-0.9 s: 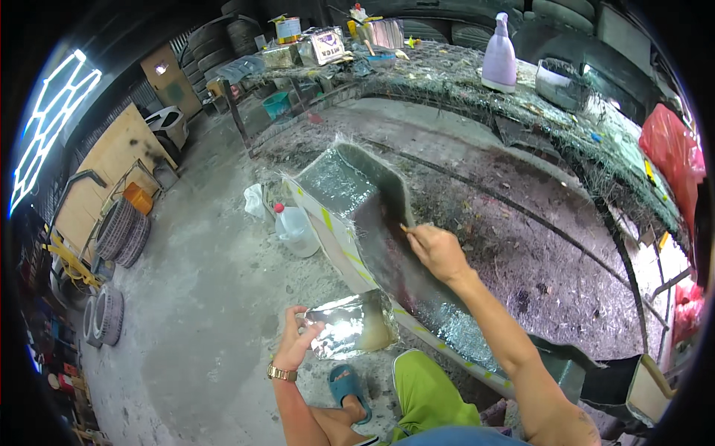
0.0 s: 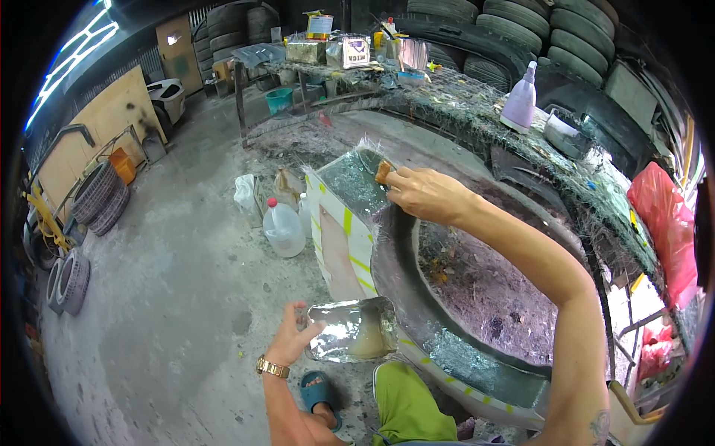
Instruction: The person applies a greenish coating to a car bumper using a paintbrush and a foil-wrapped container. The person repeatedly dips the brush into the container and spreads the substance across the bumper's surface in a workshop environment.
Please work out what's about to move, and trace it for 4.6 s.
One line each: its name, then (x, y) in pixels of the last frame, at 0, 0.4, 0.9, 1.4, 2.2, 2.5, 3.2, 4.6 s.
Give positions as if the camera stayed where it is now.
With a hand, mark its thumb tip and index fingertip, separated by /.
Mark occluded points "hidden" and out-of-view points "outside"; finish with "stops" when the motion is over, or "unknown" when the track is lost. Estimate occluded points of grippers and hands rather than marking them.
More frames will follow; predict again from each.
wooden-handled paintbrush with orange bristles: (392, 178) (429, 202) (433, 324) (462, 243) (427, 213) (383, 164) (361, 151) (359, 196)
shiny metal resin container: (351, 330) (355, 331) (394, 330) (406, 310) (407, 324) (414, 328) (435, 348) (250, 329)
left hand: (324, 325)/(304, 305) (327, 326)/(310, 306) (376, 323)/(345, 303) (378, 309)/(347, 297) (379, 322)/(350, 306) (388, 323)/(362, 311) (413, 337)/(392, 320) (210, 304)/(199, 292)
right hand: (404, 201)/(403, 200) (442, 228)/(443, 224) (434, 330)/(430, 322) (484, 225)/(476, 232) (433, 237)/(436, 233) (371, 150)/(387, 152) (353, 133)/(363, 138) (366, 195)/(365, 206)

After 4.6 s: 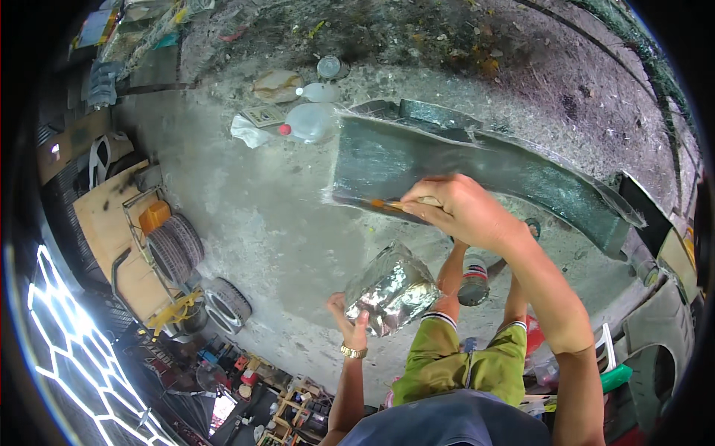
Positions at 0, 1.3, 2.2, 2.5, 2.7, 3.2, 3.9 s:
wooden-handled paintbrush with orange bristles: (403, 205) (357, 192) (452, 198) (481, 207) (453, 197) (452, 184) (447, 188)
shiny metal resin container: (391, 290) (388, 286) (394, 285) (396, 287) (399, 287) (405, 289) (410, 288)
left hand: (365, 312)/(343, 294) (361, 307)/(338, 289) (366, 306)/(341, 286) (371, 309)/(342, 287) (374, 308)/(344, 286) (379, 308)/(351, 285) (385, 307)/(357, 284)
right hand: (412, 208)/(415, 205) (366, 189)/(358, 186) (448, 199)/(444, 201) (498, 204)/(484, 205) (477, 190)/(463, 189) (466, 179)/(459, 181) (469, 179)/(458, 181)

